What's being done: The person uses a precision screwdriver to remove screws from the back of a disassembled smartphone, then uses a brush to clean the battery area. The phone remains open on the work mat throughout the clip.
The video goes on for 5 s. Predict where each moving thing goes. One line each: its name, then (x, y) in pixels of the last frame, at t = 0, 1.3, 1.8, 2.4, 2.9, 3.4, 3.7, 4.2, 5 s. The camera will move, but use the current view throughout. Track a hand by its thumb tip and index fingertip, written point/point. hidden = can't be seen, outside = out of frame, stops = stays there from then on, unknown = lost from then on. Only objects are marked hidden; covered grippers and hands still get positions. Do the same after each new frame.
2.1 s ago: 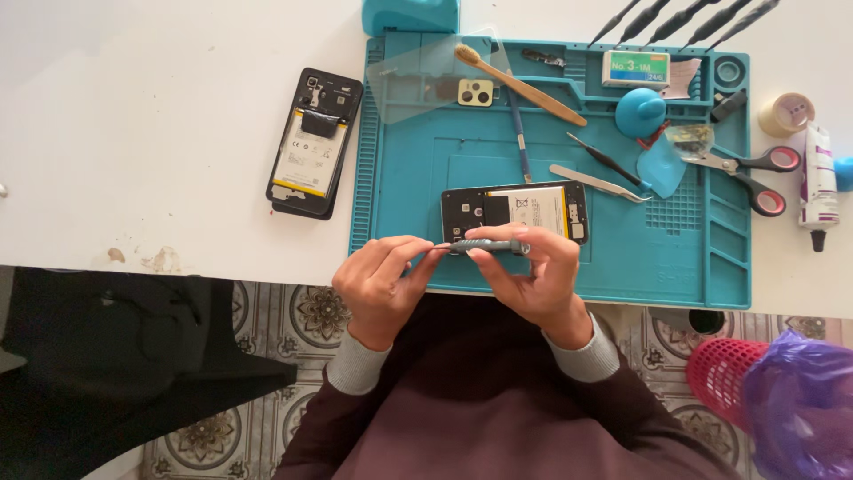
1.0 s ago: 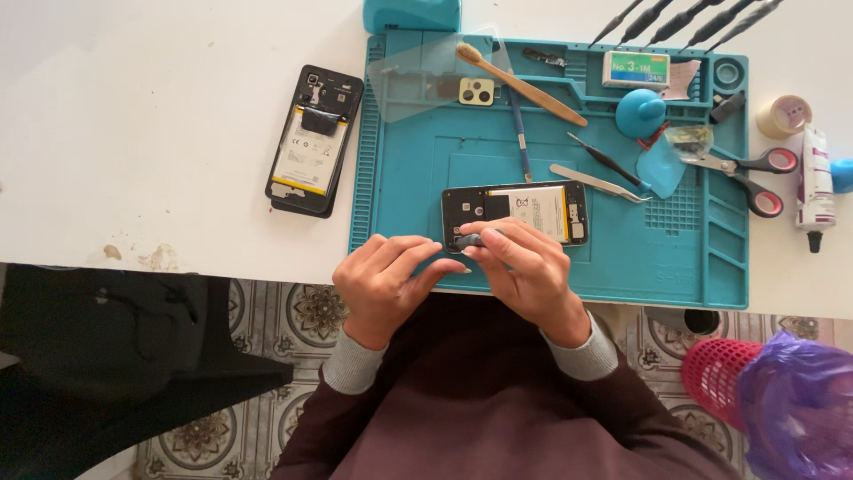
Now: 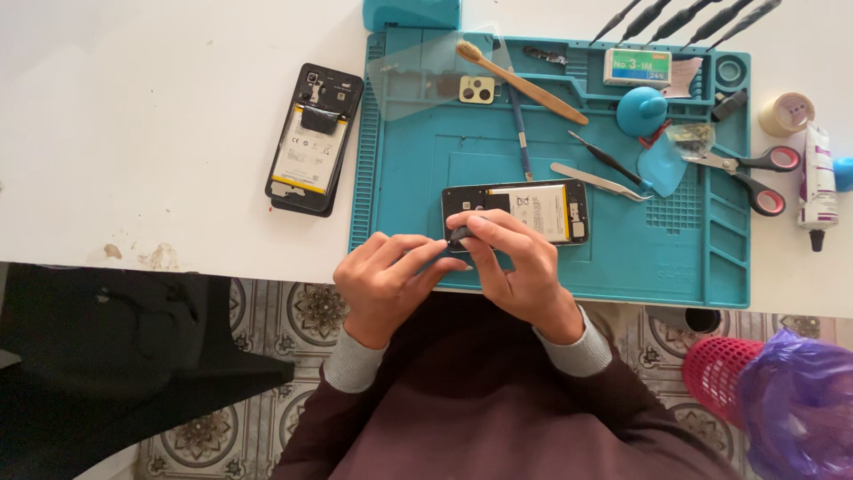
grey precision screwdriver: (458, 236) (454, 229) (449, 233) (447, 235) (510, 180) (482, 170) (475, 172) (443, 219) (442, 221)
left hand: (458, 257)/(439, 244) (446, 247)/(433, 243) (445, 247)/(432, 244) (444, 241)/(429, 246) (441, 233)/(426, 245) (428, 227)/(413, 242) (421, 231)/(406, 246) (402, 220)/(378, 199) (389, 212)/(379, 205)
right hand: (464, 239)/(474, 217) (440, 244)/(456, 207) (447, 247)/(449, 228) (442, 244)/(449, 222) (511, 193)/(545, 191) (475, 177)/(495, 177) (470, 181)/(491, 178) (457, 224)/(490, 205) (453, 227)/(483, 210)

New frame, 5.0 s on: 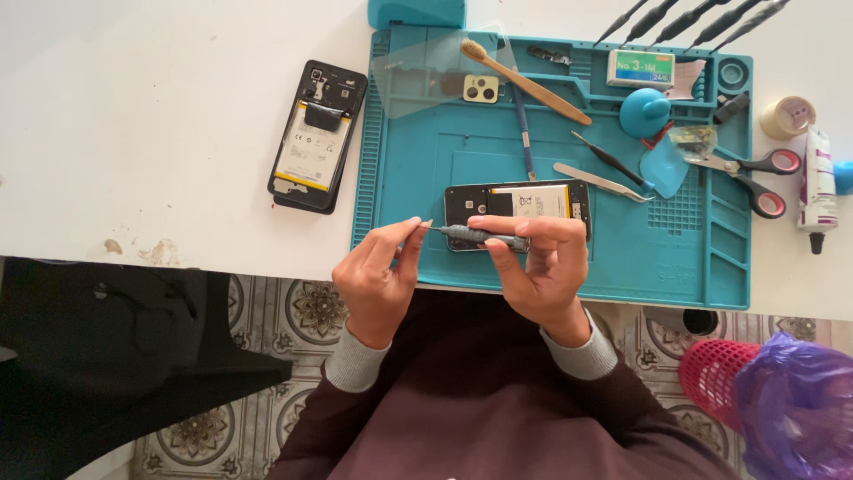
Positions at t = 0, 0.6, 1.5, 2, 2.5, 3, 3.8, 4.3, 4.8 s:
grey precision screwdriver: (480, 236) (482, 234) (516, 208) (540, 190) (539, 189) (538, 189) (541, 189) (547, 188) (551, 190)
left hand: (425, 226)/(414, 219) (424, 226)/(418, 216) (456, 231)/(414, 198) (481, 231)/(450, 218) (480, 234)/(451, 224) (477, 232)/(449, 226) (483, 228)/(456, 224) (489, 228)/(464, 224) (493, 228)/(466, 224)
right hand: (492, 243)/(524, 226) (494, 239)/(525, 223) (504, 221)/(564, 201) (531, 203)/(570, 180) (529, 200)/(564, 177) (528, 201)/(563, 176) (533, 200)/(565, 178) (540, 199)/(572, 179) (542, 201)/(578, 180)

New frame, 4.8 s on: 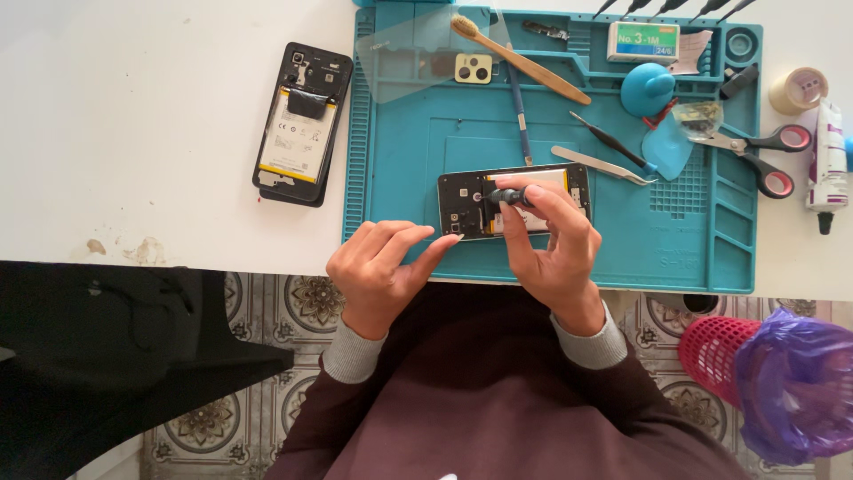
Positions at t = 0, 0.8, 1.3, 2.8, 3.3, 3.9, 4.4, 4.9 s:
grey precision screwdriver: (509, 196) (502, 198) (490, 191) (493, 207) (491, 210) (538, 181) (662, 241) (618, 246)
left hand: (454, 235)/(425, 231) (454, 235)/(426, 232) (449, 232)/(421, 231) (447, 232)/(425, 233) (443, 235)/(420, 236) (487, 207)/(472, 209) (537, 270)/(519, 279) (488, 270)/(468, 282)
right hand: (502, 207)/(534, 186) (495, 206)/(519, 191) (491, 200)/(506, 179) (482, 219)/(514, 198) (485, 224)/(514, 204) (523, 196)/(550, 179) (636, 248)/(729, 228) (593, 252)/(682, 252)

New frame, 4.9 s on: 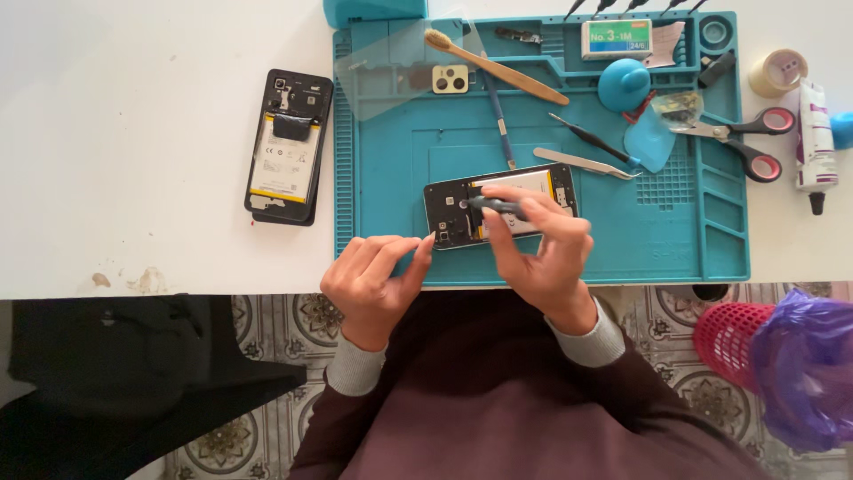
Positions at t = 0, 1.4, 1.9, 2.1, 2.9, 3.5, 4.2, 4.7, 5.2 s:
grey precision screwdriver: (498, 205) (456, 242) (466, 247) (465, 246) (464, 246) (465, 245) (466, 247) (479, 217) (472, 210)
left hand: (427, 234)/(413, 242) (404, 232)/(392, 224) (407, 241)/(390, 240) (410, 251)/(390, 250) (415, 255)/(393, 254) (414, 247)/(395, 246) stops
right hand: (488, 212)/(531, 204) (461, 243)/(468, 228) (477, 244)/(481, 232) (481, 236)/(484, 230) (476, 235)/(479, 233) (481, 232)/(484, 230) (457, 250)/(474, 233) (476, 223)/(525, 201) (468, 214)/(502, 196)

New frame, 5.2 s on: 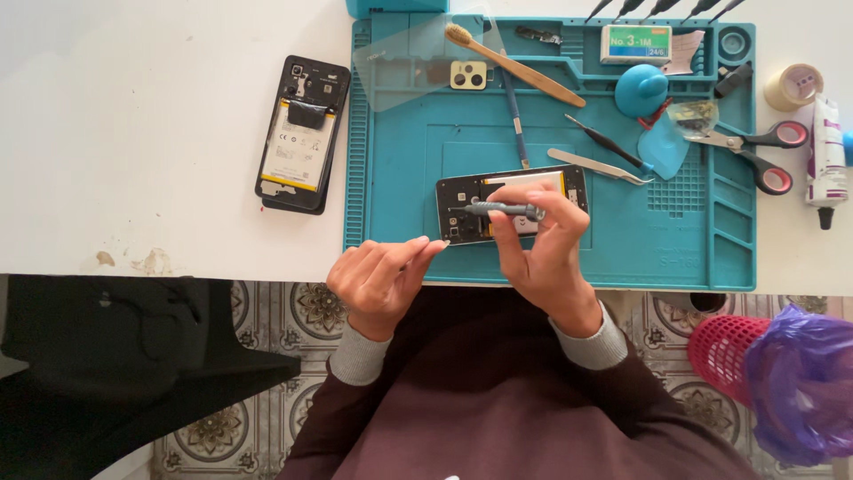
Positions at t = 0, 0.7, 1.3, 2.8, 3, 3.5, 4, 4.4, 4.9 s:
grey precision screwdriver: (500, 209) (493, 221) (509, 230) (509, 235) (507, 236) (507, 229) (477, 222) (493, 211) (493, 233)
left hand: (440, 241)/(420, 241) (440, 249)/(433, 217) (464, 255)/(452, 228) (470, 259)/(448, 227) (470, 260)/(452, 229) (478, 251)/(463, 222) (469, 249)/(452, 220) (472, 243)/(456, 216) (456, 225)/(450, 220)
right hand: (493, 214)/(533, 196) (486, 225)/(521, 208) (497, 233)/(535, 218) (497, 237)/(534, 223) (493, 240)/(533, 226) (493, 235)/(538, 224) (474, 231)/(487, 214) (489, 218)/(518, 202) (489, 240)/(521, 223)

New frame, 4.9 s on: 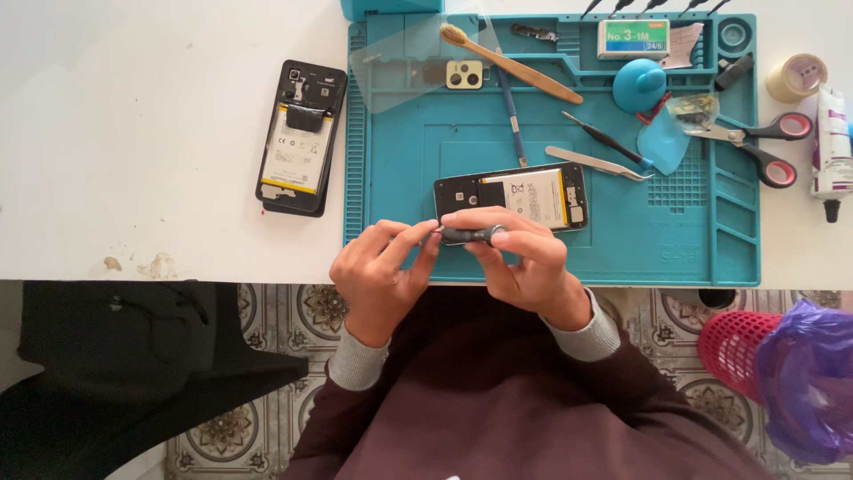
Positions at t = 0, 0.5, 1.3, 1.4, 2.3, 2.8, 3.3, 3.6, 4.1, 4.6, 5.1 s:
grey precision screwdriver: (472, 235) (474, 234) (474, 229) (474, 230) (471, 231) (471, 211) (465, 209) (465, 209) (458, 206) (448, 218) (444, 219)
right hand: (468, 242)/(495, 224) (472, 243)/(501, 226) (470, 236)/(496, 221) (468, 239)/(497, 222) (464, 241)/(492, 220) (470, 219)/(494, 203) (464, 217)/(487, 201) (464, 219)/(487, 202) (459, 218)/(470, 198) (453, 231)/(449, 218) (447, 229)/(437, 218)

